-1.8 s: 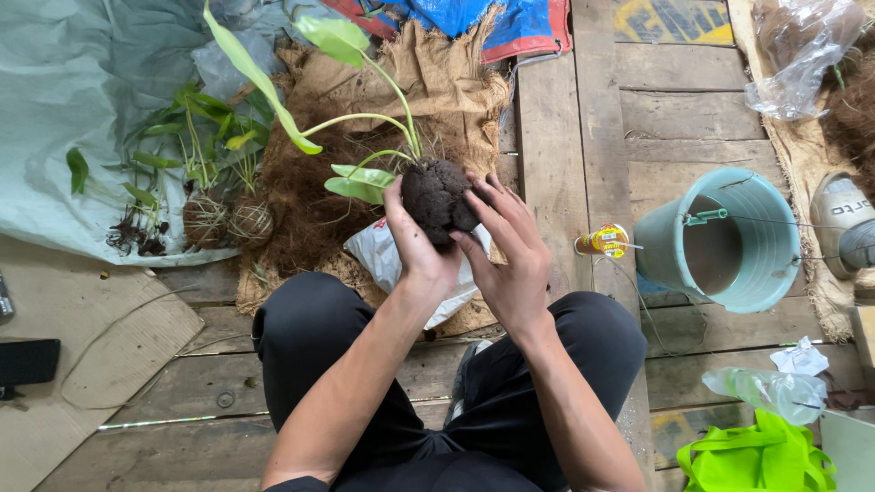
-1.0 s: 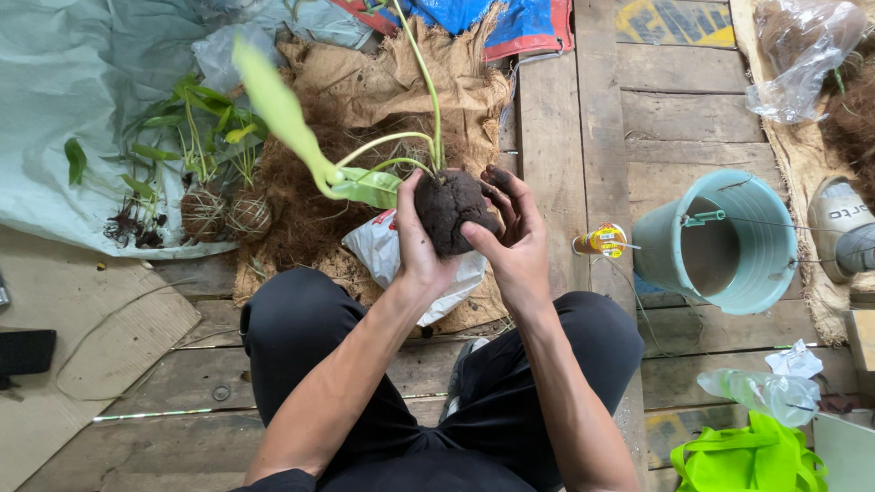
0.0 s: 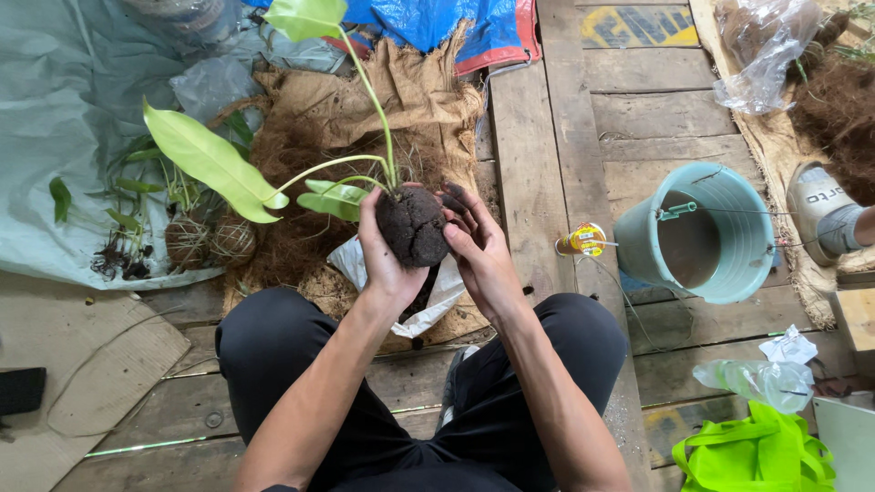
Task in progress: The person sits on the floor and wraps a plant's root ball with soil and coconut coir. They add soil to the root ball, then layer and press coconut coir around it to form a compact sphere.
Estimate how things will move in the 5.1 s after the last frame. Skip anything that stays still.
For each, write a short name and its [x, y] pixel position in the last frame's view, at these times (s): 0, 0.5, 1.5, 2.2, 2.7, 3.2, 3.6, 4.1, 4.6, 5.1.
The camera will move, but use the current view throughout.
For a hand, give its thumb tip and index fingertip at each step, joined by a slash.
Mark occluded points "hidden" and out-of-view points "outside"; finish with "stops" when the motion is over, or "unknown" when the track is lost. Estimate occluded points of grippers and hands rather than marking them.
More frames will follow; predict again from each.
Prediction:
leafy plant with soil root ball: [412, 225] [418, 219] [415, 228] [427, 236] [429, 233] [430, 228] [424, 225] [422, 227] [420, 221] [446, 239]
left hand: [374, 187]/[418, 188] [374, 190]/[421, 186] [371, 195]/[420, 189] [392, 198]/[440, 199] [394, 200]/[435, 199] [391, 198]/[437, 197] [380, 199]/[431, 197] [380, 200]/[430, 197] [375, 199]/[419, 188] [413, 219]/[449, 208]
right hand: [450, 229]/[451, 187] [435, 248]/[455, 182] [449, 255]/[449, 184] [451, 235]/[458, 183] [442, 235]/[464, 180] [430, 246]/[460, 184] [419, 259]/[455, 188] [432, 256]/[462, 188] [441, 247]/[462, 190] [485, 209]/[448, 189]

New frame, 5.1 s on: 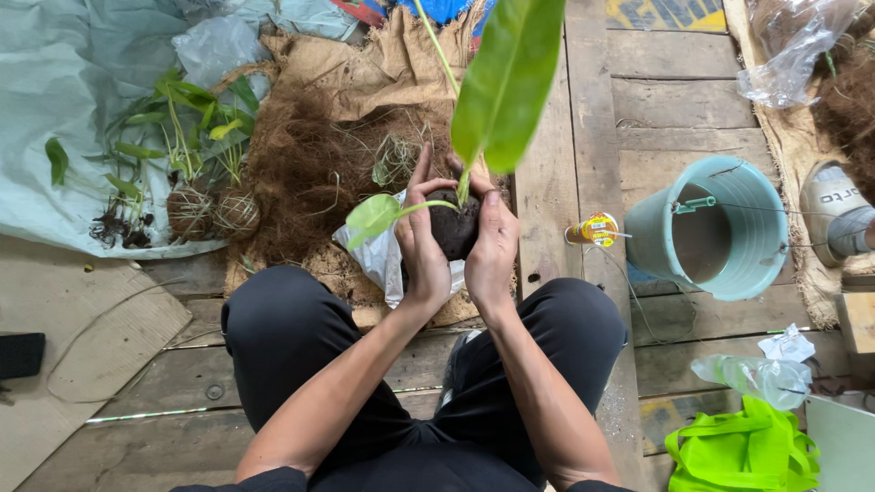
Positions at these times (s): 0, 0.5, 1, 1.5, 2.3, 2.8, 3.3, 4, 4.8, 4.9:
leafy plant with soil root ball: [453, 223] [459, 223] [464, 217] [481, 217] [464, 237] [452, 226] [457, 243] [495, 230] [373, 223] [350, 218]
left hand: [419, 200]/[457, 190] [432, 197]/[454, 161] [426, 183]/[437, 148] [431, 188]/[459, 168] [418, 189]/[453, 171] [416, 196]/[451, 178] [423, 203]/[457, 191] [452, 218]/[464, 201] [334, 199]/[359, 193] [305, 200]/[343, 186]
right hand: [496, 194]/[457, 170] [493, 195]/[460, 188] [517, 182]/[477, 170] [533, 183]/[491, 177] [498, 203]/[463, 195] [490, 202]/[468, 183] [492, 209]/[459, 207] [533, 198]/[490, 188] [404, 167]/[385, 170] [403, 165]/[390, 166]

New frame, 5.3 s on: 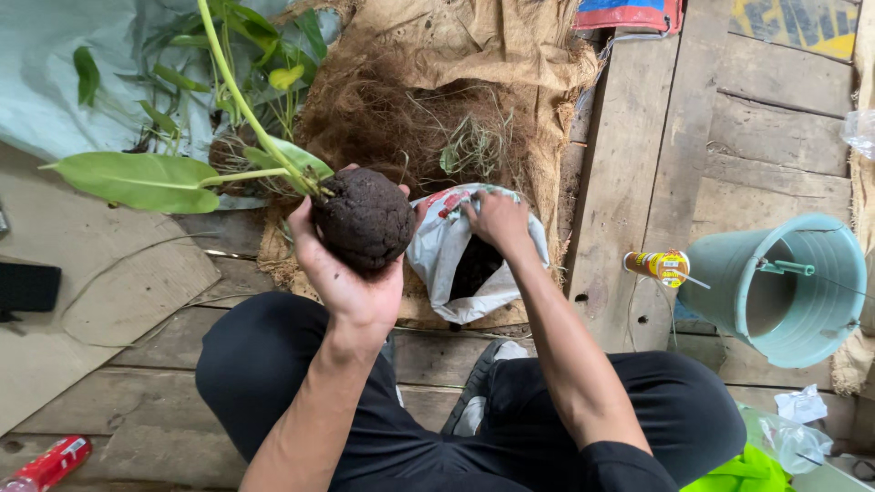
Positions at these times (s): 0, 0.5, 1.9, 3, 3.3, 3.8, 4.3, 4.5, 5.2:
leafy plant with soil root ball: [362, 219] [365, 207] [414, 176] [410, 183] [426, 179] [445, 187] [432, 190] [403, 189] [359, 185]
tangle of pale green strands: [472, 145] [465, 139] [562, 217] [517, 171] [532, 162] [637, 209] [569, 256] stops
left hand: [301, 197]/[350, 167] [308, 183]/[357, 157] [365, 146]/[410, 124] [361, 156]/[407, 137] [376, 151]/[423, 140] [400, 159]/[444, 152] [387, 161]/[435, 154] [353, 162]/[400, 149] [306, 163]/[350, 138]
right hand: [462, 204]/[479, 191] [460, 160]/[492, 119] [583, 246]/[582, 221] [524, 196]/[519, 174] [564, 167]/[554, 170] [725, 216]/[706, 214] [566, 247]/[583, 233] [511, 203]/[514, 191] [519, 170]/[518, 165]

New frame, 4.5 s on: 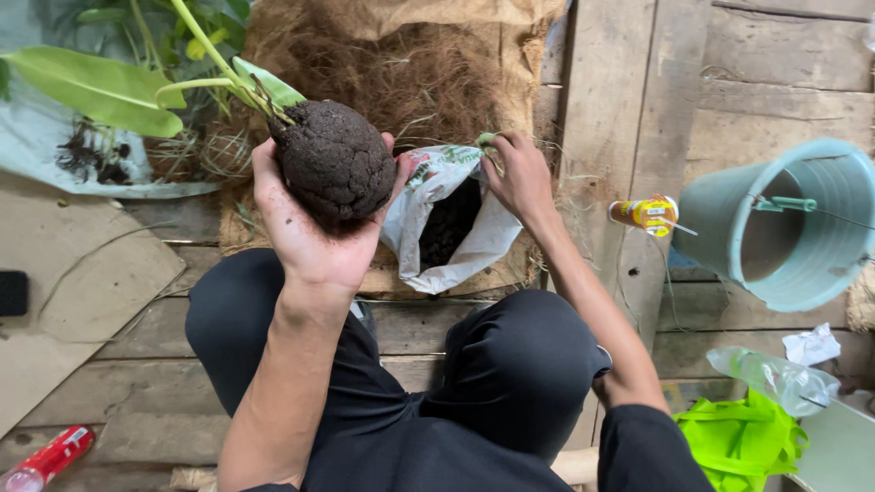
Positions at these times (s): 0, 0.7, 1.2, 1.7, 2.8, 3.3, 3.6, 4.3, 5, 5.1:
leafy plant with soil root ball: [335, 161] [284, 160] [187, 164] [170, 177] [248, 159] [276, 173] [273, 172] [238, 165] [286, 163] [293, 158]
clump of brown coconut coir: [383, 71] [383, 71] [383, 71] [344, 86] hidden [392, 15] [411, 79] [366, 59] [395, 99] [395, 99]
left hand: [266, 135]/[325, 113] [212, 140]/[265, 104] [91, 156]/[167, 104] [72, 171]/[144, 118] [168, 144]/[222, 105] [177, 159]/[251, 114] [168, 155]/[245, 107] [148, 154]/[209, 109] [205, 146]/[270, 107] [211, 144]/[276, 105]
right hand: [485, 159]/[488, 144] [495, 119]/[493, 113] [535, 166]/[550, 132] [354, 137]/[370, 118] unknown

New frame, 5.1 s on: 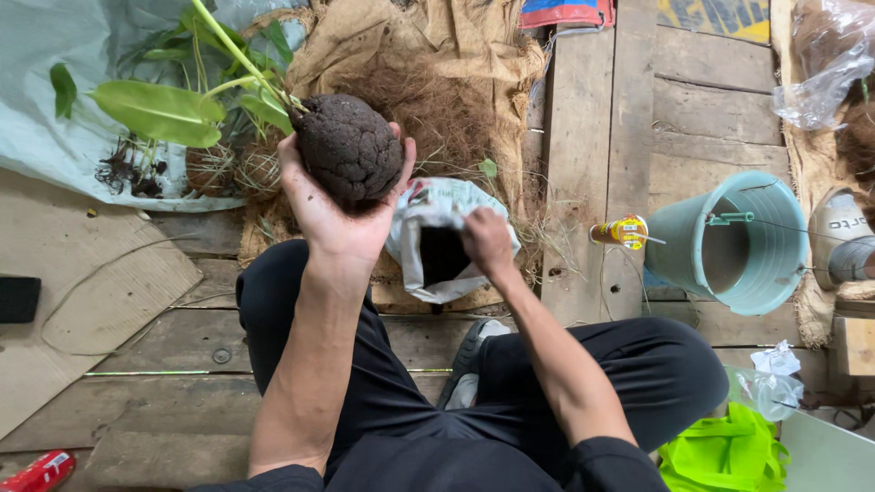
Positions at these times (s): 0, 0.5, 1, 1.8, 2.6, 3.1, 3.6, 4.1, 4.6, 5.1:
leafy plant with soil root ball: [347, 148] [346, 145] [324, 155] [394, 151] [379, 141] [384, 124] [407, 133] [410, 138] [380, 144] [378, 149]
clump of brown coconut coir: [424, 107] [424, 107] [409, 97] [511, 5] [423, 92] [414, 89] outside outside [438, 64] [460, 6]
left hand: [291, 131]/[338, 108] [292, 126]/[339, 102] [263, 138]/[310, 113] [343, 127]/[396, 112] [319, 118]/[368, 95] [329, 100]/[376, 85] [351, 109]/[399, 94] [355, 112]/[403, 96] [327, 118]/[374, 103] [326, 127]/[370, 111]
right hand: [459, 226]/[461, 216] [437, 256]/[442, 251] [421, 86]/[458, 97] [540, 36]/[543, 19] [444, 55]/[474, 28] [428, 102]/[454, 66] [482, 9]/outside [514, 12]/outside [472, 80]/[462, 80] [491, 17]/[476, 15]

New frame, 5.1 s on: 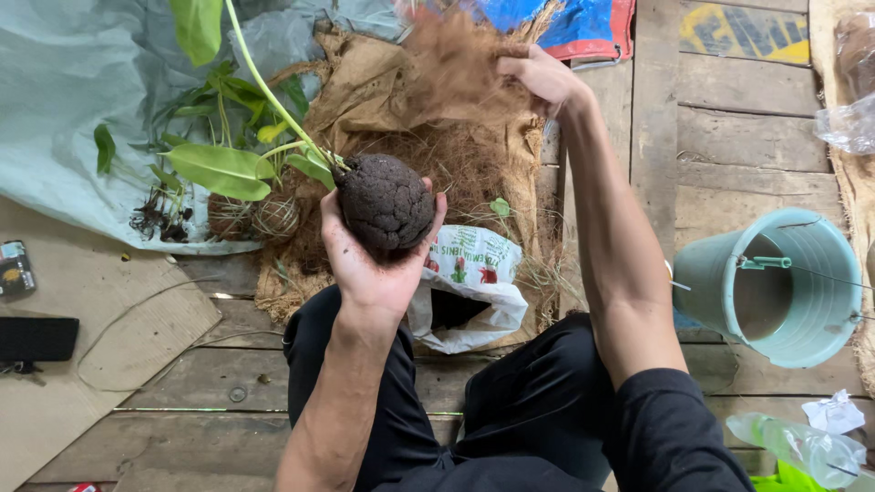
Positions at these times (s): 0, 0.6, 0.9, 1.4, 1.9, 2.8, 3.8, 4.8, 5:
leafy plant with soil root ball: [386, 202] [408, 164] [471, 57] [511, 68] [527, 88] [503, 97] [467, 81] [501, 145] [502, 149]
clump of brown coconut coir: [462, 68] [486, 110] [488, 139] [492, 147] [505, 147] [495, 147] [465, 129] [474, 171] [474, 173]
left hand: [336, 184]/[378, 166] [370, 162]/[412, 122] [511, 100]/[480, 24] [541, 103]/[500, 27] [539, 107]/[506, 50] [448, 72]/[440, 77] [418, 68]/[464, 73] [488, 94]/[523, 120] [493, 97]/[525, 123]
right hand: [500, 66]/[486, 63] [516, 103]/[498, 101] [517, 106]/[504, 96] [532, 100]/[486, 95] [573, 80]/[511, 77] [559, 77]/[502, 79] [560, 92]/[553, 76] [549, 84]/[556, 71] [563, 73]/[573, 64]

